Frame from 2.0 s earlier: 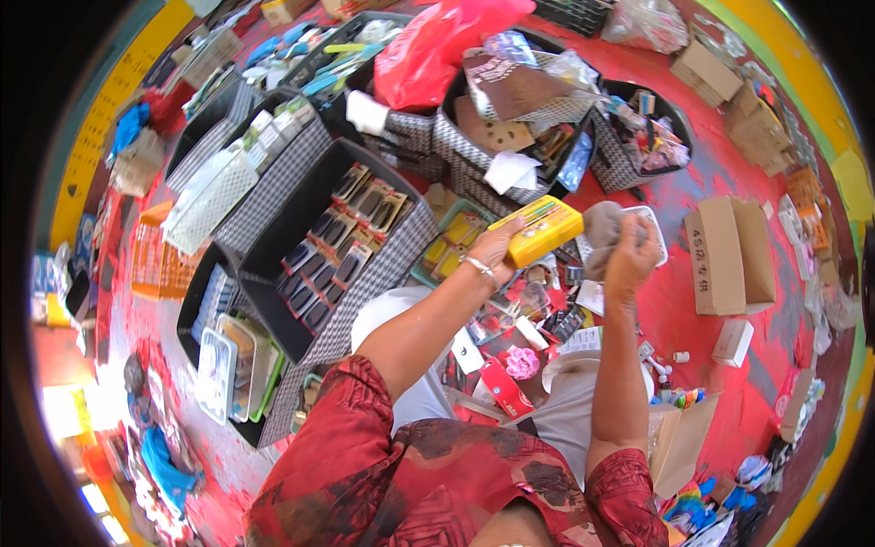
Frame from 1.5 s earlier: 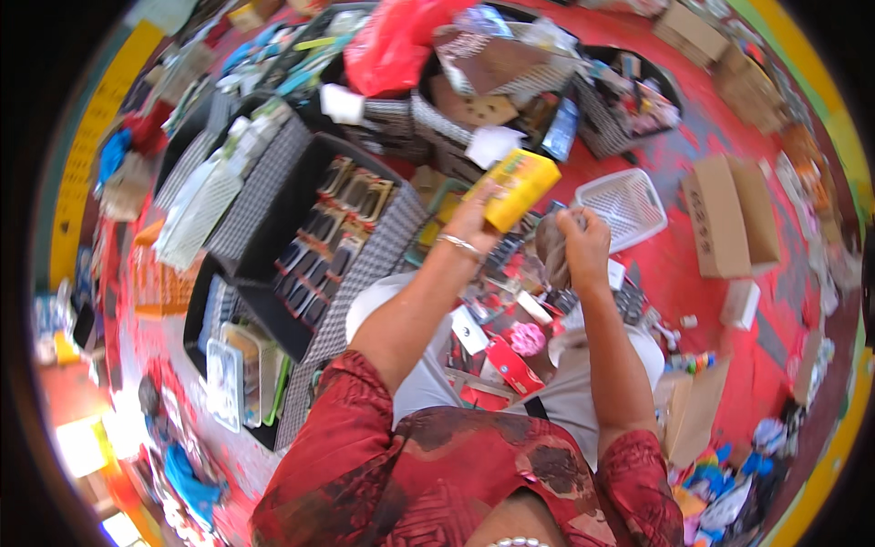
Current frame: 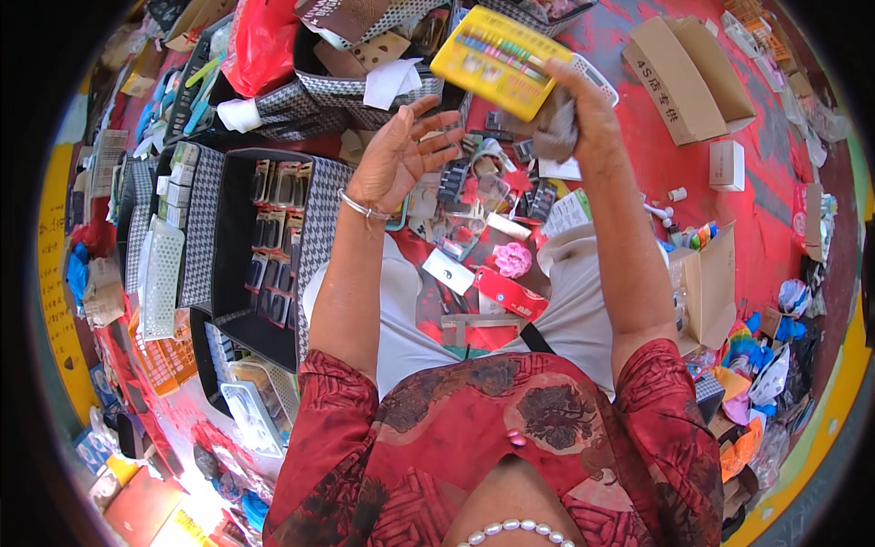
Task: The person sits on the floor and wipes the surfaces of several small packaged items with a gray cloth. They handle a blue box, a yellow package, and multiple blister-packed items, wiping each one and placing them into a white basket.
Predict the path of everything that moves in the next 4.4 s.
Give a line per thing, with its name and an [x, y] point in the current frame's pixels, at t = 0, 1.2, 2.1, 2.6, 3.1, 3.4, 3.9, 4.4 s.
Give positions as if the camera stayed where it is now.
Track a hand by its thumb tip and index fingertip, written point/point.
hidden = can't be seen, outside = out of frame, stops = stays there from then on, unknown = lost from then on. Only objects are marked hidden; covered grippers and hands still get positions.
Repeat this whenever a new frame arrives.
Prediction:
yellow crayon box: [500, 62] [412, 102] [714, 309] [579, 347] [575, 362] [573, 364] hidden hidden
gray cloth: [554, 126] [505, 136] [707, 372] [552, 373] [540, 375] [543, 385] [684, 222] hidden
left hand: [396, 105]/[434, 101] [389, 106]/[405, 96] [373, 137]/[409, 132] [364, 159]/[388, 155] [371, 173]/[380, 169] [387, 163]/[392, 161] [444, 168]/[450, 169] [446, 184]/[449, 186]
right hand: [549, 67]/[528, 68] [509, 70]/[479, 95] [724, 345]/[723, 328] [576, 362]/[571, 359] [564, 372]/[558, 373] [567, 376]/[561, 378] [684, 205]/[682, 209] [584, 204]/[598, 206]

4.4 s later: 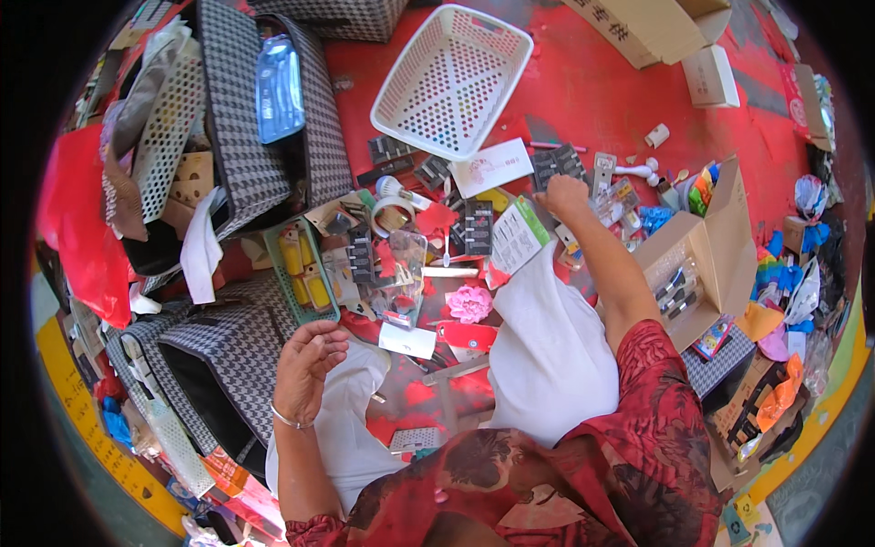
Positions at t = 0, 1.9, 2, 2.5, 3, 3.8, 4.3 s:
gray cloth: hidden [324, 273] [320, 275] [343, 234] [411, 214] [577, 307] [307, 329]
red puff blister pack with black back: [548, 168] [371, 263] [370, 262] [364, 307] [355, 308] [157, 365] [276, 331]
left hand: [322, 336]/[331, 324] [352, 322]/[353, 290] [375, 325]/[366, 291] [334, 285]/[371, 271] [343, 292]/[380, 280] [147, 372]/[143, 341] [251, 290]/[276, 271]
right hand: [537, 198]/[557, 189] [332, 333]/[329, 313] [336, 347]/[332, 329] [356, 271]/[354, 262] [391, 180]/[391, 186] unknown

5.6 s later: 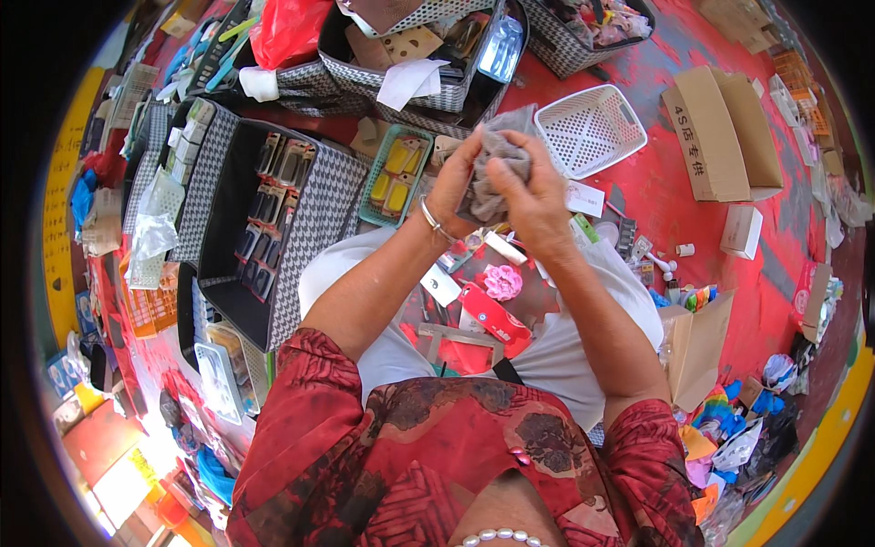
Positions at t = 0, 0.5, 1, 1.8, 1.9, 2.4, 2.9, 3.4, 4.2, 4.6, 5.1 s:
gray cloth: [498, 167] [548, 162] [474, 150] [563, 156] [569, 151] [528, 152] [492, 143] [502, 182] [503, 142] [602, 131] [518, 197]
red puff blister pack with black back: [479, 185] [489, 196] [442, 158] [453, 149] [458, 148] [479, 168] [462, 170] [477, 163] [488, 163] [496, 163] [443, 129]
left hand: [472, 124]/[511, 134] [486, 148]/[526, 155] [451, 127]/[485, 116] [422, 105]/[476, 101] [424, 107]/[483, 104] [480, 168]/[504, 132] [466, 146]/[480, 146] [459, 127]/[490, 124] [523, 190]/[526, 174] [498, 158]/[515, 157] [435, 112]/[454, 112]
right hand: [503, 161]/[506, 139] [574, 125]/[576, 120] [478, 191]/[479, 175] [605, 132]/[597, 128] [608, 128]/[602, 124] [534, 136]/[535, 122] [495, 186]/[490, 177] [504, 185]/[486, 157] [501, 151]/[499, 133] [595, 122]/[605, 101] [526, 176]/[517, 157]

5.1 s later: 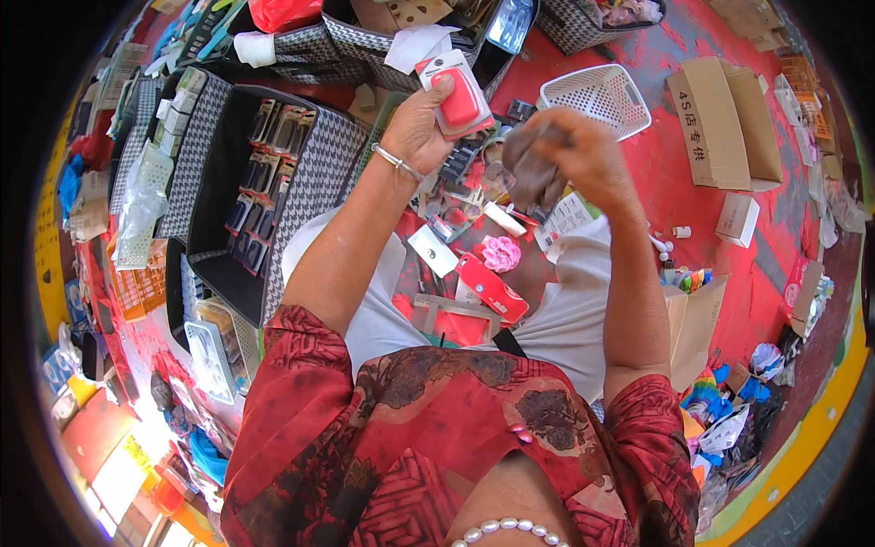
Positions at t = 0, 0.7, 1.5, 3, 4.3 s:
gray cloth: [533, 167] [520, 133] [535, 121] [623, 144] [643, 187]
red puff blister pack with black back: [455, 94] [468, 106] [487, 114] [335, 428] hidden
left hand: [448, 77]/[466, 78] [451, 84]/[479, 85] [450, 82]/[510, 91] [331, 427]/[329, 423] [332, 366]/[325, 349]
right hand: [543, 146]/[535, 127] [535, 144]/[525, 123] [546, 122]/[542, 105] [632, 120]/[621, 117] [659, 165]/[653, 166]

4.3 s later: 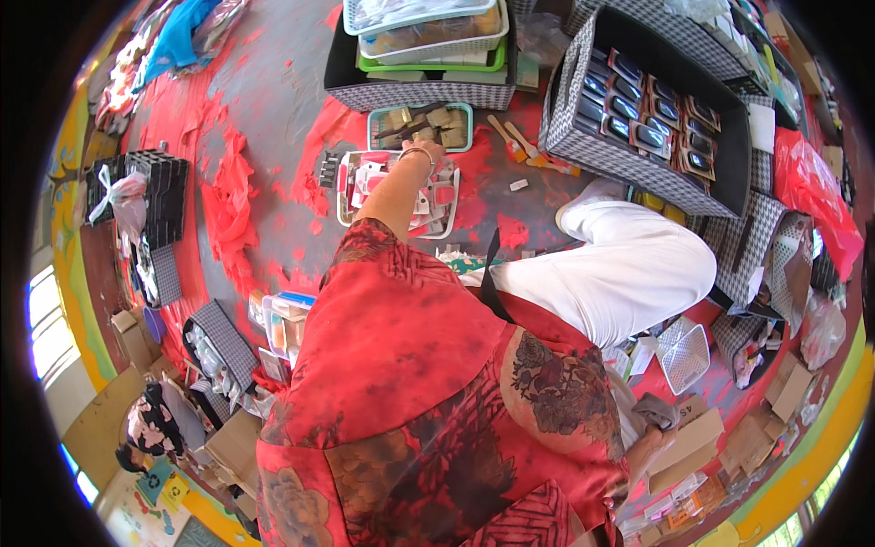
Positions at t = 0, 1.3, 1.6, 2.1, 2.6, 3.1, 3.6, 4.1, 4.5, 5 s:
gray cloth: [656, 412] [658, 413] [662, 414] [664, 380] [672, 383] [680, 386] [689, 389] [709, 393] [733, 374] [740, 387]
red puff blister pack with black back: hidden [651, 271] [651, 271] [651, 271] [651, 271] [662, 300] [674, 333] [710, 301] [706, 312] [689, 329]
left hand: [427, 166]/[442, 152] [496, 94]/[519, 71] [751, 220]/[777, 239] [752, 311]/[770, 326] [749, 288]/[769, 285] [751, 298]/[760, 297] [733, 346]/[706, 356] [738, 350]/[729, 341] [724, 364]/[737, 357] [711, 367]/[719, 363]
right hand: [673, 418]/[673, 415] [677, 431]/[677, 419] [682, 438]/[678, 429] [685, 381]/[692, 376] [625, 259]/[651, 259] [652, 315]/[653, 314] [714, 381]/[713, 374] [735, 399]/[733, 392] [734, 369]/[743, 370] [743, 387]/[743, 391]

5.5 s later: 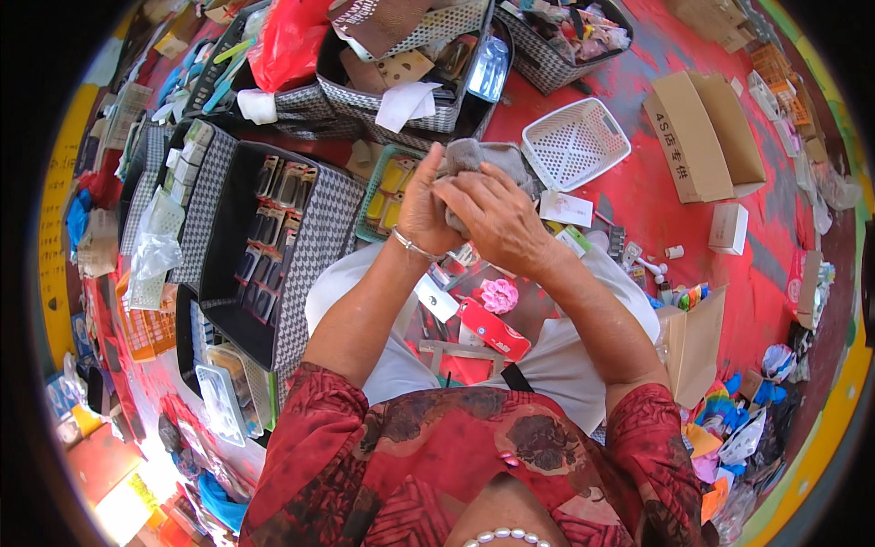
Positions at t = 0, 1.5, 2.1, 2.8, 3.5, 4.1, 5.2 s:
gray cloth: [481, 171] [563, 152] [566, 160] [496, 170] [557, 139] [517, 175] [468, 167]
red puff blister pack with black back: hidden [475, 174] [463, 168] [481, 193] [461, 166] [461, 160] [465, 217]
left hand: [436, 152]/[481, 162] [450, 139]/[483, 151] [440, 140]/[461, 144] [493, 207]/[490, 180] [437, 140]/[464, 133] [427, 139]/[447, 126] [452, 156]/[488, 154]
right hand: [462, 213]/[450, 191] [591, 118]/[581, 114] [586, 129]/[584, 124] [504, 167]/[507, 144] [592, 118]/[566, 106] [542, 138]/[527, 138] [480, 167]/[478, 137]

